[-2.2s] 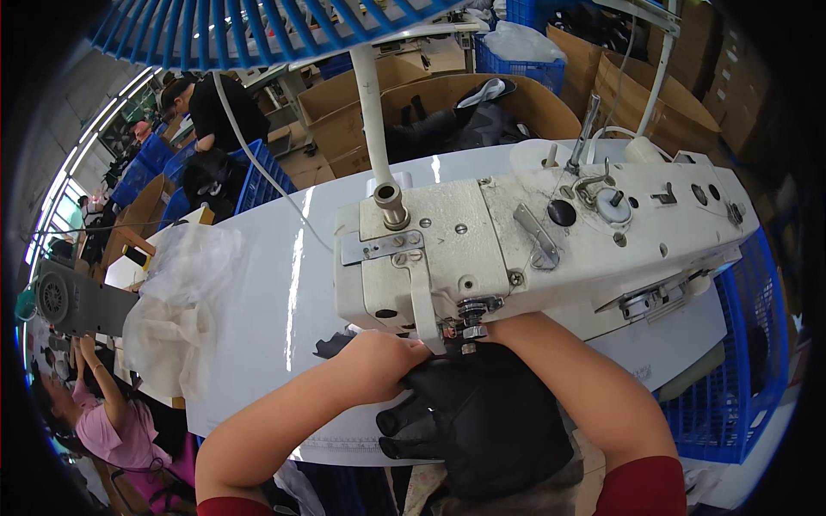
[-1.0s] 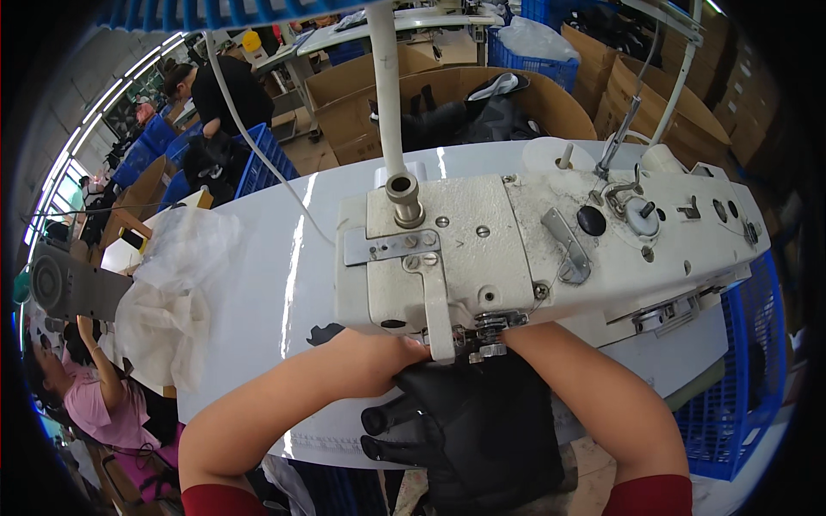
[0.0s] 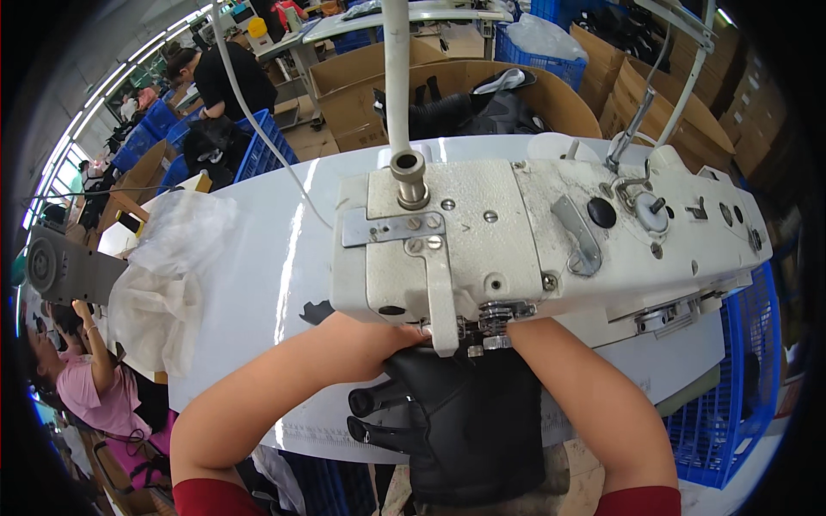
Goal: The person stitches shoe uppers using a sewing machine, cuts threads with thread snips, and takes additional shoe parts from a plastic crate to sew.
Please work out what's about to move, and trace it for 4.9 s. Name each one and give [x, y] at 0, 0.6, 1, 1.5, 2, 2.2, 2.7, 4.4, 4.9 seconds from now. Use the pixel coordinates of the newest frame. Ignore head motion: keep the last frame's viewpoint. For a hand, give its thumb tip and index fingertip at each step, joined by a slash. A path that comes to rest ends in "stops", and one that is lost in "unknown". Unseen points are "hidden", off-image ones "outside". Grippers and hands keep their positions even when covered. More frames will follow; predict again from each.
black boot upper with straps: [462, 413] [456, 406] [455, 406] [455, 405] [454, 405] [456, 404] [445, 418] [441, 513] [343, 479]
left hand: [385, 353]/[426, 335] [382, 347]/[416, 329] [375, 344]/[418, 325] [374, 342]/[423, 326] [382, 338]/[420, 320] [380, 340]/[419, 321] [374, 376]/[414, 357] outside unknown

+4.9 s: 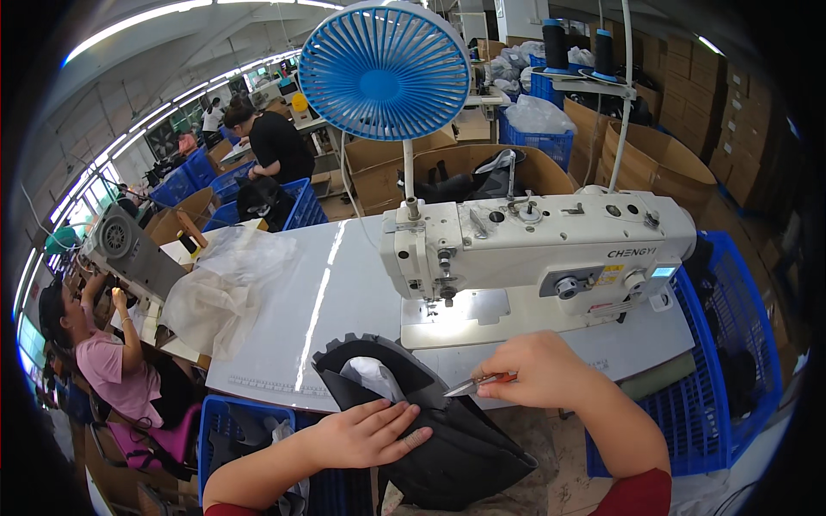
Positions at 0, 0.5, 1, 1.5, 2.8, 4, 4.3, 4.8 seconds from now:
black boot upper with straps: [358, 409] [308, 391] hidden hidden hidden hidden hidden hidden
orange thread snips: [481, 382] [506, 352] [508, 348] [510, 344] [527, 349] stops
right hand: [482, 394]/[478, 377] [504, 362]/[513, 353] [510, 358]/[513, 352] [512, 360]/[518, 343] [375, 312]/[404, 286] [465, 348]/[465, 339] [721, 362]/[723, 359] [710, 412]/[714, 421]

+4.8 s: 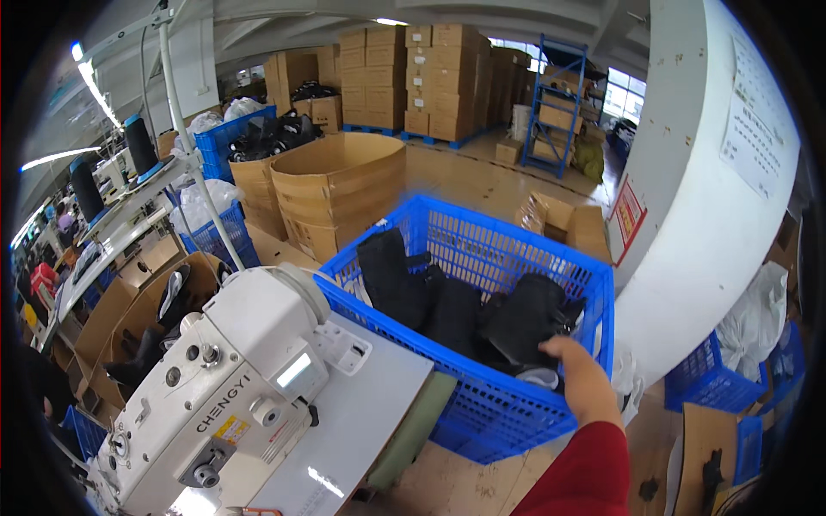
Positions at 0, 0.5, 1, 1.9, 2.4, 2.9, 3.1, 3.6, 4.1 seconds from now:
black boot upper with straps: [529, 322] [523, 325] [540, 284] hidden hidden hidden hidden hidden hidden
left hand: [167, 510]/[163, 514] [166, 509]/[159, 512] [166, 505]/[168, 509] outside outside unknown
right hand: [533, 349]/[547, 346] [520, 369]/[548, 343] [547, 313]/[564, 284] outside/[423, 515] outside outside outside outside outside

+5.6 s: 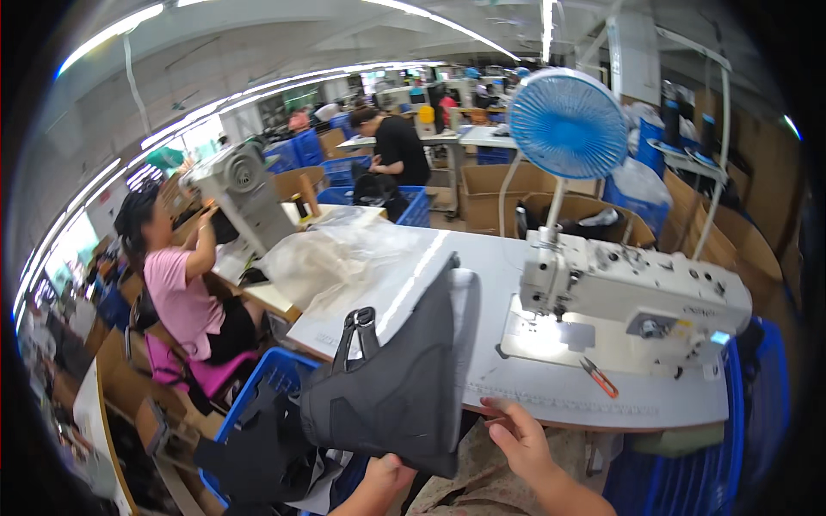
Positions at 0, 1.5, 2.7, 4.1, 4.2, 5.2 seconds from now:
black boot upper with straps: [394, 381] [512, 399] [519, 436] [530, 408] stops
left hand: [402, 459]/[415, 421] [504, 430]/[518, 412] [509, 399]/[520, 386] [485, 389]/[504, 377] stops
right hand: [490, 429]/[488, 403] [542, 395]/[543, 372] [554, 431]/[557, 425] [523, 405]/[544, 360] [518, 414]/[535, 362] [521, 412]/[547, 384]

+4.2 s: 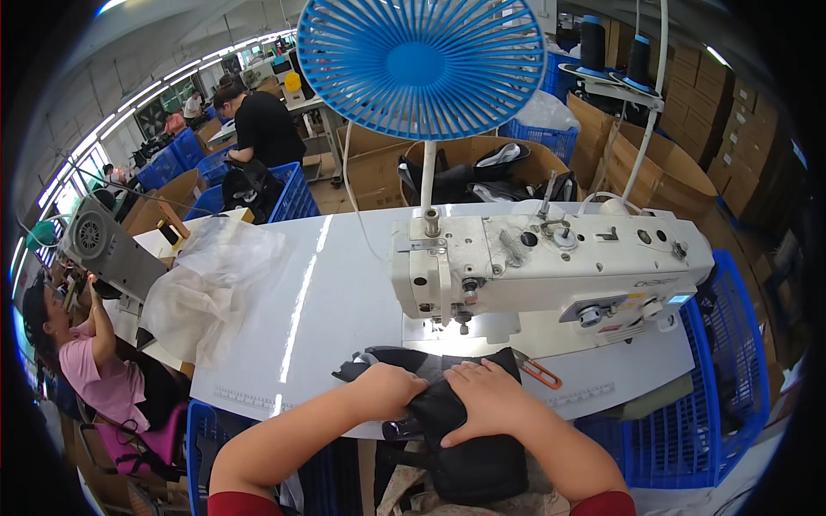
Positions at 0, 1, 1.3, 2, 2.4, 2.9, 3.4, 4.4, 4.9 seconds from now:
black boot upper with straps: [458, 423] [451, 423] [451, 422] [455, 423] [452, 418] [453, 417] [457, 413] [458, 397] [457, 395]
left hand: [401, 411]/[419, 390] [406, 412]/[419, 395] [410, 417]/[423, 390] [434, 373]/[417, 363] [436, 370]/[419, 362] [436, 371]/[422, 364] [433, 361]/[420, 351] [433, 338]/[427, 331] [433, 337]/[427, 329]
right hand: [445, 439]/[449, 373] [448, 438]/[471, 392] [446, 439]/[465, 392] [448, 438]/[458, 386] [450, 437]/[460, 383] [451, 439]/[460, 385] [453, 424]/[459, 368] [457, 399]/[466, 336] [454, 399]/[463, 337]

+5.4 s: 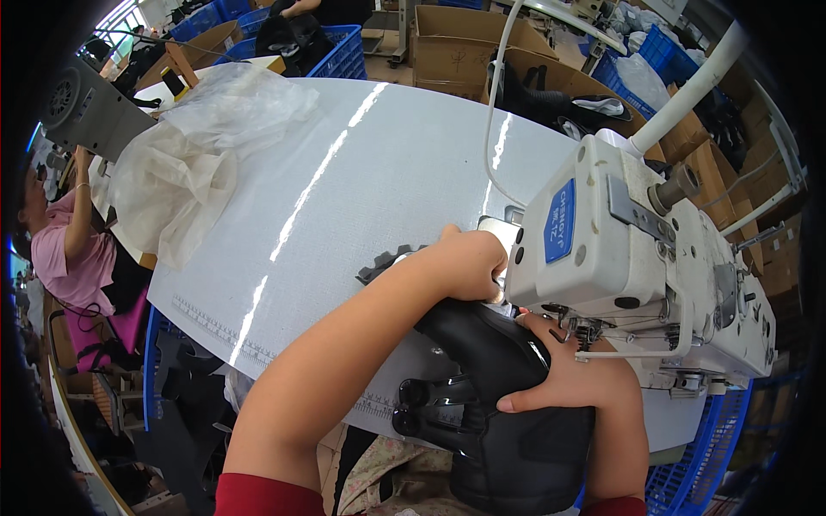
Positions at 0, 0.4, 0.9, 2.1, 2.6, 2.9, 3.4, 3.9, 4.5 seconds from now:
black boot upper with straps: [497, 393] [496, 393] [496, 393] [495, 391] [494, 390] [494, 389] [493, 390] [499, 398] [506, 412]
left hand: [490, 297]/[483, 283] [491, 297]/[484, 281] [490, 297]/[483, 282] [490, 297]/[482, 281] [490, 295]/[482, 280] [488, 294]/[483, 280] [487, 293]/[484, 276] [471, 289]/[475, 273] [442, 347]/[493, 325]

